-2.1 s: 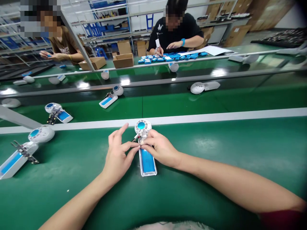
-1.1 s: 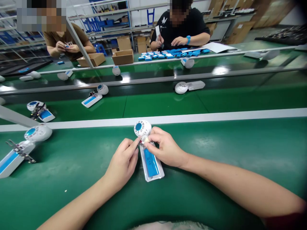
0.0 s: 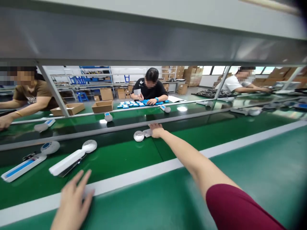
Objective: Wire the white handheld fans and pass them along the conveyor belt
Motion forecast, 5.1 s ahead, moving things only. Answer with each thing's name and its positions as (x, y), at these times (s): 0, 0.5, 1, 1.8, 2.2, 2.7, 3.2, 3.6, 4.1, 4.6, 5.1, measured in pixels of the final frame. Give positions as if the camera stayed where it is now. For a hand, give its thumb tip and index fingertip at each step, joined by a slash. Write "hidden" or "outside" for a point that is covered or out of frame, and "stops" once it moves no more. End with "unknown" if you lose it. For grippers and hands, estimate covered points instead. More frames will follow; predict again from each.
white handheld fan with blue battery: (145, 134) (142, 171) outside outside outside outside (153, 229) outside outside outside outside
left hand: (87, 184)/(88, 167) (125, 199)/(114, 173) outside/(145, 210) outside outside/(145, 229) (140, 228)/(144, 217) (137, 221)/(143, 216) (131, 213)/(137, 201) (134, 224)/(135, 222) (131, 227)/(129, 228) (124, 220)/(124, 190)
right hand: (149, 131)/(148, 126) (147, 167)/(141, 179) outside (157, 219)/(148, 220) (156, 222)/(146, 222) (149, 223)/(147, 223) (145, 222)/(142, 219) (140, 215)/(137, 221) (140, 227)/outside (137, 229)/outside (135, 222)/(132, 226)

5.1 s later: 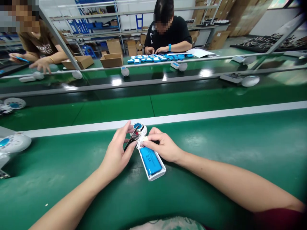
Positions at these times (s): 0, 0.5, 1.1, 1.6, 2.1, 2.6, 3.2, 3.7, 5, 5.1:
white handheld fan with blue battery: (147, 152) (146, 152) (149, 157) (116, 107) (71, 104) stops
white handheld fan with blue battery: (11, 147) (11, 147) (11, 147) (11, 147) outside (122, 160) (135, 148) stops
left hand: (135, 141)/(134, 124) (138, 147)/(143, 138) (137, 152)/(147, 140) (116, 107)/(116, 93) outside (123, 146)/(128, 147) (125, 141)/(131, 137) (125, 145)/(133, 143) (125, 141)/(131, 128) (125, 142)/(132, 128)
right hand: (143, 144)/(141, 146) (144, 145)/(145, 149) (145, 146)/(145, 152) unknown

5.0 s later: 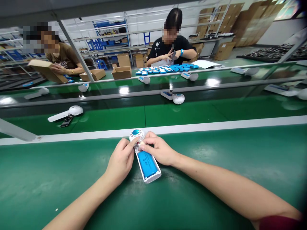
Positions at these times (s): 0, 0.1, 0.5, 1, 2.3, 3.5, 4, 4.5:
white handheld fan with blue battery: (144, 157) (145, 157) (148, 158) (130, 131) (70, 110) stops
white handheld fan with blue battery: (173, 97) (173, 97) (173, 97) (173, 97) hidden (156, 152) (153, 155) (146, 155)
left hand: (133, 149)/(139, 137) (133, 150)/(140, 137) (134, 154)/(140, 141) (113, 128)/(125, 121) (106, 124)/(98, 114) (141, 148)/(149, 143) (151, 152)/(151, 151) (152, 147)/(151, 148)
right hand: (141, 147)/(139, 152) (142, 147)/(141, 153) (143, 147)/(145, 155) (147, 138)/(144, 136) unknown

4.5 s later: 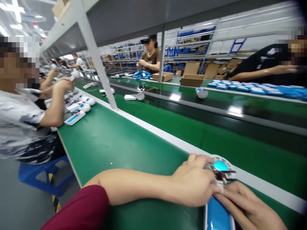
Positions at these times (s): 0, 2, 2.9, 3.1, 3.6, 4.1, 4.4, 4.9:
white handheld fan with blue battery: (220, 198) (212, 115) (161, 94) stops
white handheld fan with blue battery: hidden outside (264, 180) (272, 182) (259, 202) (257, 199) (258, 199) (273, 204)
left hand: (220, 189)/(214, 186) (181, 121)/(190, 107) (225, 184)/(241, 170) (208, 165)/(225, 158) (213, 210)/(225, 211) (205, 181)/(208, 179) (208, 189)/(209, 189) (208, 186)/(218, 193)
right hand: (215, 200)/(210, 193) (305, 157)/outside (255, 162)/(257, 154) (244, 187)/(240, 169) (235, 190)/(240, 191) (221, 191)/(216, 185) (215, 190)/(210, 183) (217, 188)/(213, 182)

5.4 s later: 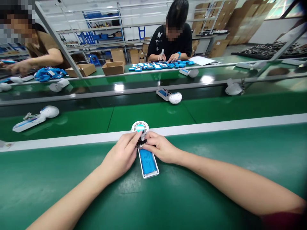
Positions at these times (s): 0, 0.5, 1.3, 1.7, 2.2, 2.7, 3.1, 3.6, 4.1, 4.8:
white handheld fan with blue battery: (146, 151) (149, 156) (144, 154) (87, 109) (14, 117) stops
white handheld fan with blue battery: (169, 96) (169, 96) (169, 96) (139, 97) (140, 145) (153, 140) (152, 149) (153, 149) (151, 151) (146, 150)
left hand: (136, 148)/(142, 132) (137, 150)/(144, 138) (131, 148)/(140, 138) (106, 129)/(104, 117) (137, 154)/(133, 125) (149, 146)/(150, 127) (132, 145)/(146, 131) (141, 151)/(144, 143) (138, 150)/(138, 148) (133, 143)/(136, 135)
right hand: (143, 146)/(143, 152) (143, 147)/(141, 153) (142, 146)/(139, 146) (139, 105)/(145, 94) (160, 131)/(145, 119) (147, 126)/(144, 118) (144, 135)/(142, 133) (147, 136)/(145, 137) (149, 141)/(150, 136) (141, 142)/(141, 148)

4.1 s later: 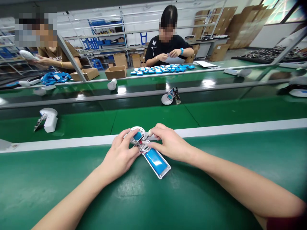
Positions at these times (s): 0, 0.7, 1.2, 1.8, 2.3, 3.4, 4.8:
white handheld fan with blue battery: (151, 153) (145, 152) (146, 155) (147, 157) (148, 155) (63, 116) (63, 116)
white handheld fan with blue battery: (169, 97) (169, 97) (169, 97) (169, 97) (169, 97) (139, 135) (147, 152)
left hand: (138, 152)/(138, 151) (133, 145)/(137, 138) (135, 148)/(142, 138) (136, 153)/(141, 138) (134, 152)/(141, 138) (120, 135)/(131, 129) (139, 151)/(140, 150)
right hand: (149, 144)/(150, 139) (142, 145)/(141, 151) (141, 144)/(142, 152) (142, 147)/(143, 154) (142, 145)/(143, 153) (151, 134)/(151, 118) (141, 152)/(141, 154)

